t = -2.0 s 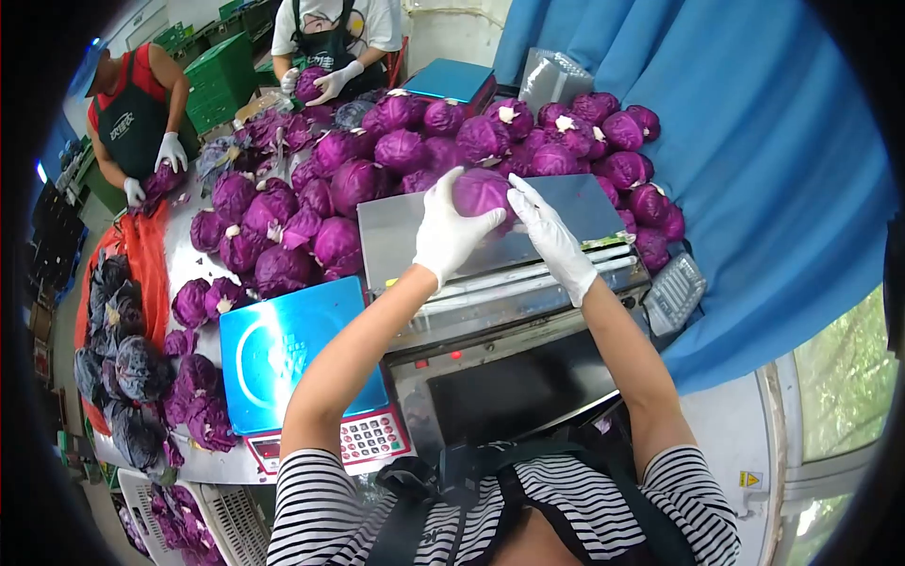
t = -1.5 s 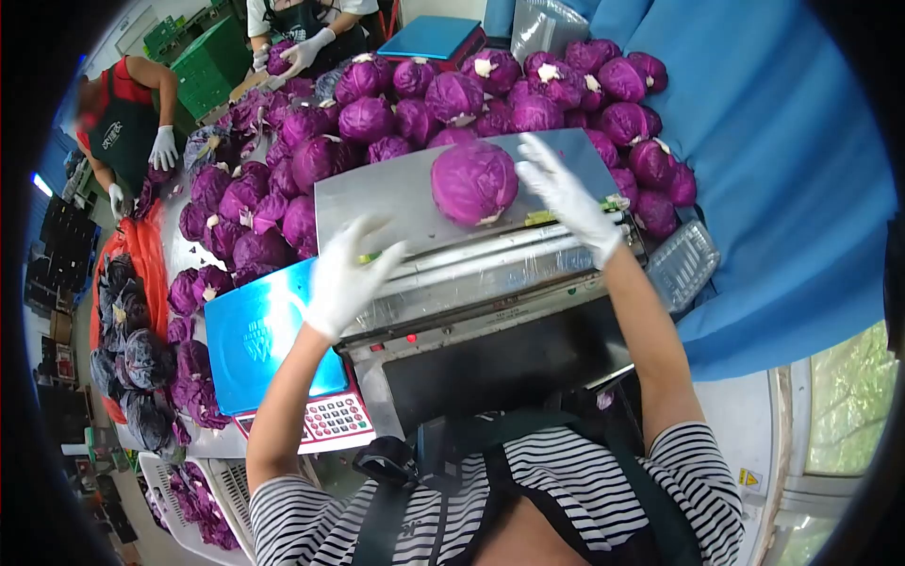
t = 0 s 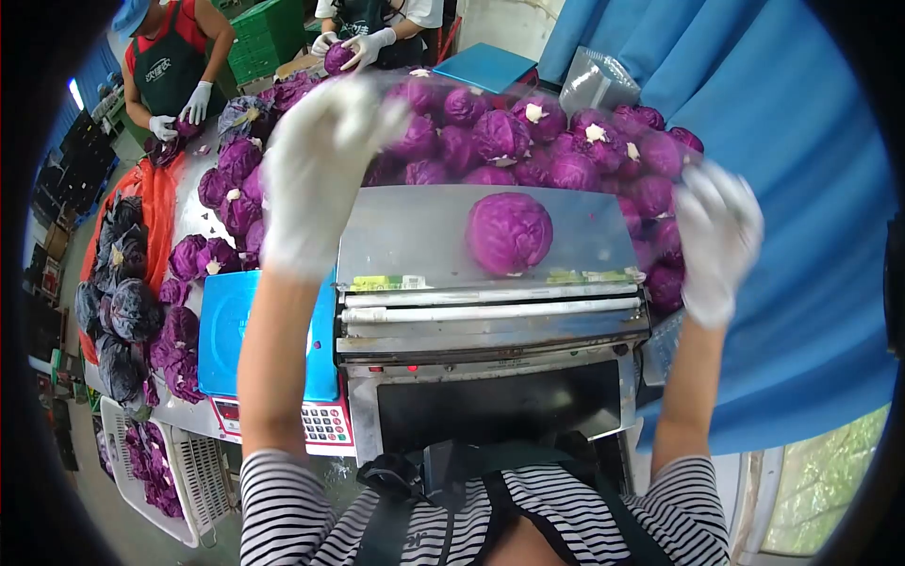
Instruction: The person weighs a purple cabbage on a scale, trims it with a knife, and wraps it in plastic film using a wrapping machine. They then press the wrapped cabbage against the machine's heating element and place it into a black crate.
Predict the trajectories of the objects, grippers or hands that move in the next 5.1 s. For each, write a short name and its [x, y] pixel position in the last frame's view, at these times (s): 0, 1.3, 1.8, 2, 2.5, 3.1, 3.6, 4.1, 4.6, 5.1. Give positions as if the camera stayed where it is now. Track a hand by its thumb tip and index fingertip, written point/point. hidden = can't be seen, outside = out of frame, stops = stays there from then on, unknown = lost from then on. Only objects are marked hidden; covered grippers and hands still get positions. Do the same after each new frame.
purple cabbage: [509, 233] [488, 436] [485, 428] [482, 428] [490, 451] [478, 419] [499, 491] [495, 507] [464, 493] [483, 505]
clear plastic film sheet: [516, 191] [494, 418] [482, 419] [480, 428] [491, 450] [478, 418] [487, 486] [492, 497] [463, 487] [493, 510]
left hand: [346, 111]/[377, 116] [429, 422]/[433, 417] [400, 453]/[398, 442] [394, 439]/[394, 445] [394, 413]/[395, 431] [439, 398]/[424, 403] [439, 435]/[409, 431] [554, 437]/[526, 430] [523, 468]/[531, 491] [521, 489]/[514, 503]
right hand: [716, 189]/[705, 190] [564, 419]/[565, 415] [559, 438]/[562, 430] [572, 437]/[571, 438] [595, 408]/[586, 421] [500, 386]/[509, 385] [481, 443]/[455, 450] [488, 459]/[455, 450] [515, 456]/[508, 446] [495, 554]/[523, 488]

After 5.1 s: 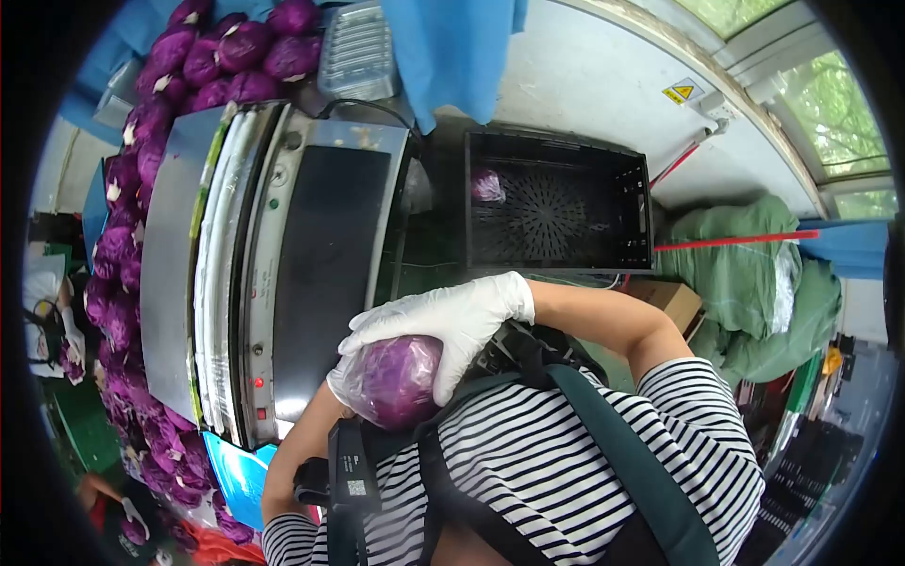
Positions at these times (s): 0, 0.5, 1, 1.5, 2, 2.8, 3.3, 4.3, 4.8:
purple cabbage: [394, 378] [513, 226] [506, 214] [509, 179] [509, 178] [489, 187] stops
purple cabbage: [245, 45] [245, 45] [245, 45] [245, 45] [245, 45] [275, 22] [199, 44] [240, 504] [245, 519]
clear plastic film sheet: [390, 378] [513, 226] [506, 214] [509, 181] [509, 179] hidden hidden hidden hidden
left hand: [390, 325]/[425, 328] [452, 239]/[465, 240] [463, 290]/[472, 297] [468, 285]/[478, 295] [456, 272]/[464, 276] [289, 408]/[300, 374] [258, 450]/[264, 420] [297, 500]/[291, 477] [258, 519]/[255, 541]
right hand: [448, 403]/[349, 348] [540, 209]/[511, 213] [517, 199]/[512, 211] [519, 167]/[528, 184] [515, 162]/[519, 166] [226, 72]/[229, 10] [172, 63]/[184, 33] [257, 498]/[212, 527] [241, 489]/[200, 508]

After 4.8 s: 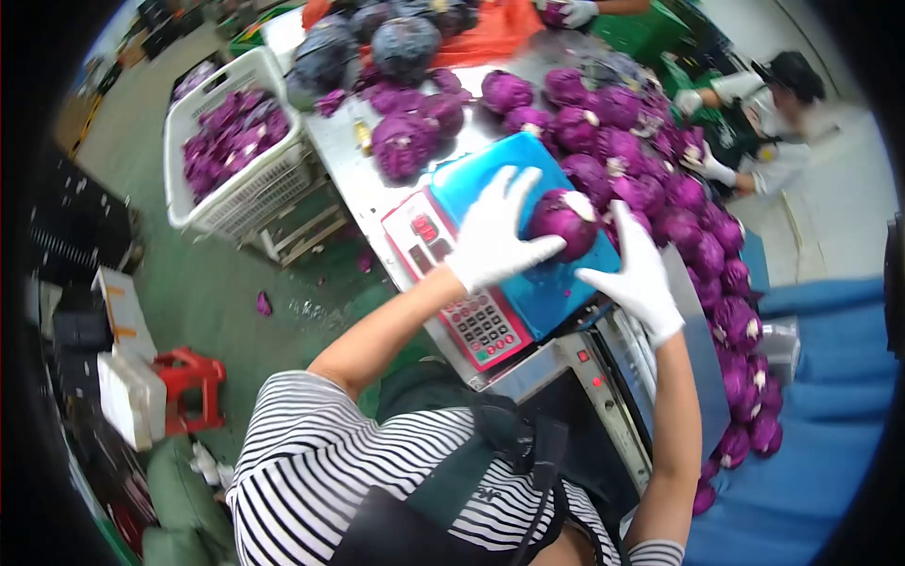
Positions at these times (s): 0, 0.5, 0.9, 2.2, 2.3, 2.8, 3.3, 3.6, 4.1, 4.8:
purple cabbage: [561, 225] [683, 285] [710, 388] [728, 397] [728, 397] [724, 392] [598, 487] [598, 487] [592, 478] [588, 478]
clear plastic film sheet: hidden hidden hidden [776, 400] [733, 378] [706, 389] [596, 467] [589, 473] [578, 467] [574, 467]
left hand: [549, 241]/[534, 186] [675, 310]/[673, 251] [703, 404]/[705, 353] [804, 293]/[800, 316] [761, 313]/[758, 324] [687, 395]/[726, 361] [612, 453]/[571, 463] [518, 449]/[565, 424] [552, 414]/[562, 402] [570, 387]/[548, 386]
right hand: [581, 276]/[620, 203] [671, 318]/[713, 292] [696, 406]/[732, 389] [794, 467]/[800, 450] [770, 406]/[765, 394] [688, 419]/[729, 385] [630, 486]/[571, 472] [611, 492]/[595, 492] [570, 516]/[585, 505] [615, 497]/[602, 513]

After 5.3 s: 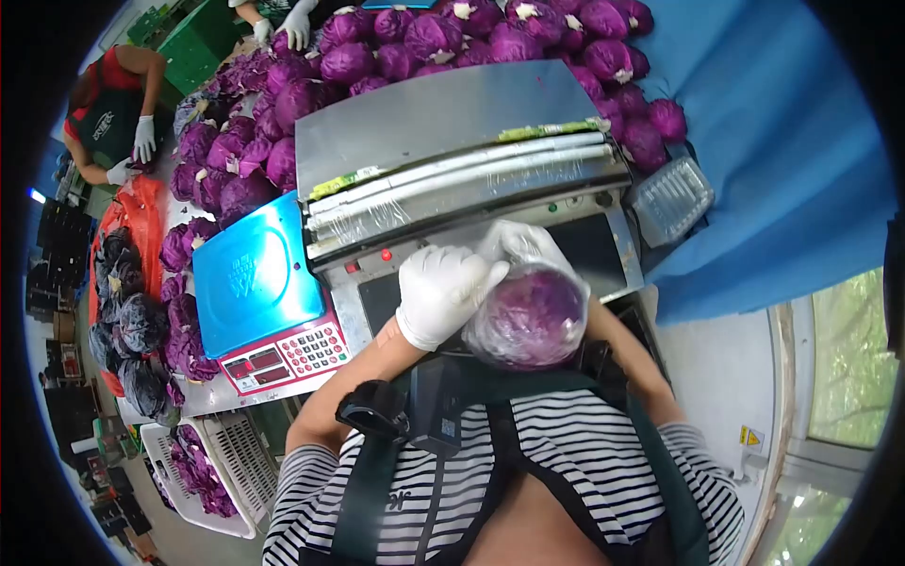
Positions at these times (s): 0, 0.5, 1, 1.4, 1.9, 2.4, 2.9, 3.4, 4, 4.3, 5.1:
purple cabbage: [530, 317] [472, 362] [475, 369] [452, 381] [526, 394] [629, 391] [620, 379] [631, 394] hidden hidden hidden
large purple cabbage: [303, 105] [303, 105] [303, 105] [303, 105] [303, 105] [303, 105] [303, 105] [303, 105] [298, 99] [275, 97] [203, 258]
clear plastic film sheet: [525, 313] [465, 349] [474, 363] [446, 378] [506, 390] [622, 389] [618, 380] [628, 394] hidden hidden hidden
left hand: [503, 269]/[471, 280] [413, 208]/[382, 239] [520, 304]/[548, 311] [467, 385]/[500, 362] [510, 305]/[523, 347] [588, 373]/[576, 374] [533, 395]/[526, 398] [576, 364]/[575, 359] [320, 95]/[281, 89] [281, 94]/[258, 87] [196, 281]/[179, 242]
right hand: [500, 246]/[495, 259] [474, 315]/[478, 331] [480, 331]/[463, 329] [453, 417]/[415, 355] [515, 444]/[529, 355] [641, 400]/[627, 386] [632, 383]/[626, 377] [649, 374]/[640, 378] [641, 335]/[625, 332] [634, 332]/[621, 330] [544, 251]/[523, 235]

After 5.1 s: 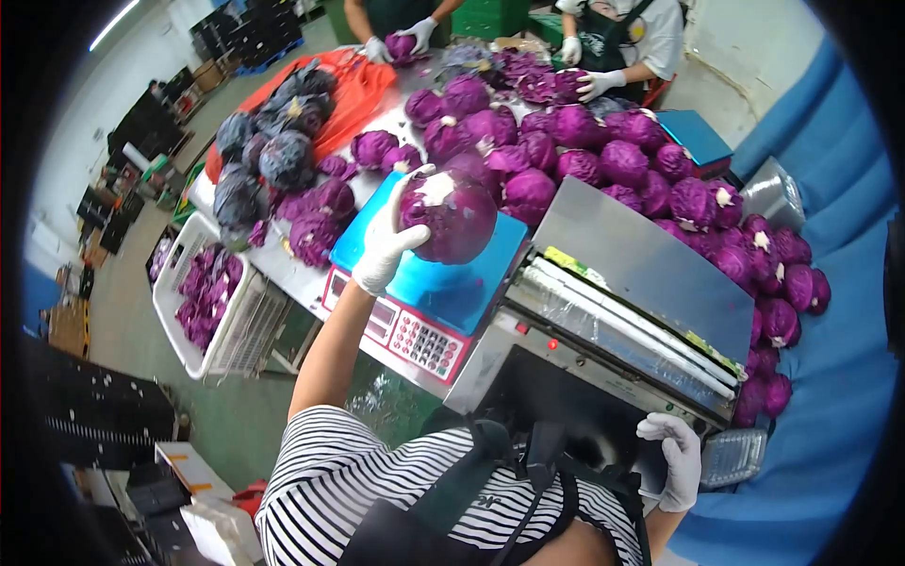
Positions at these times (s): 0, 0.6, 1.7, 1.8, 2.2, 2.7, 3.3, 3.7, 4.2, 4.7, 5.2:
large purple cabbage: [447, 216] [424, 241] [660, 247] [681, 272] [679, 279] [656, 262] [656, 262] [657, 264] [685, 298] [585, 442] [616, 441]
clear plastic film sheet: hidden hidden hidden hidden [650, 357] [626, 349] [706, 308] [662, 268] [690, 300] [602, 425] [611, 427]
left hand: [429, 230]/[427, 173] [396, 245]/[350, 166] [656, 274]/[666, 198] [674, 297]/[691, 229] [680, 299]/[674, 221] [563, 311]/[540, 296] [568, 168]/[569, 210] [638, 255]/[649, 215] [669, 305]/[663, 258] [560, 388]/[553, 395] [561, 413]/[576, 400]
right hand: [665, 445]/[653, 419] [633, 438]/[624, 416] [646, 436]/[641, 415] [659, 435]/[656, 414] [710, 382]/[722, 391] [699, 373]/[700, 386] [770, 374]/[771, 381] [677, 283]/[681, 242] [722, 324]/[707, 278] [631, 439]/[603, 453] [626, 469]/[639, 450]

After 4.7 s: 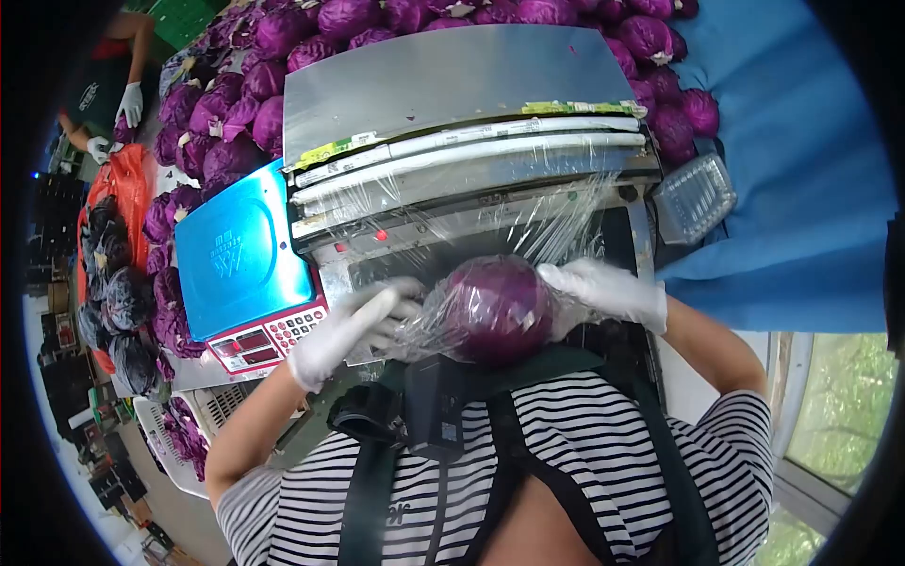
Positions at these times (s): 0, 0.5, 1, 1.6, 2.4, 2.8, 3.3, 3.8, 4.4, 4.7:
large purple cabbage: [495, 308] [539, 276] [500, 312] [499, 288] [535, 338] [513, 366] [492, 358] [494, 395] [564, 398] [612, 408]
clear plastic film sheet: [489, 286] [513, 271] [498, 316] [498, 291] [533, 344] [505, 374] [483, 366] [486, 396] [579, 405] [618, 410]
left hand: [396, 294]/[419, 291] [433, 308]/[429, 288] [357, 298]/[363, 330] [403, 261]/[386, 275] [507, 307]/[462, 299] [547, 307]/[505, 293] [519, 307]/[545, 312] [471, 314]/[515, 322] [590, 343]/[591, 344] [590, 380]/[584, 377]
right hand: [541, 273]/[534, 298] [583, 288]/[580, 260] [608, 266]/[590, 279] [568, 248]/[585, 263] [527, 260]/[490, 289] [473, 295]/[439, 282] [565, 275]/[552, 245] [503, 417]/[483, 347] [587, 426]/[596, 363] [632, 422]/[620, 404]

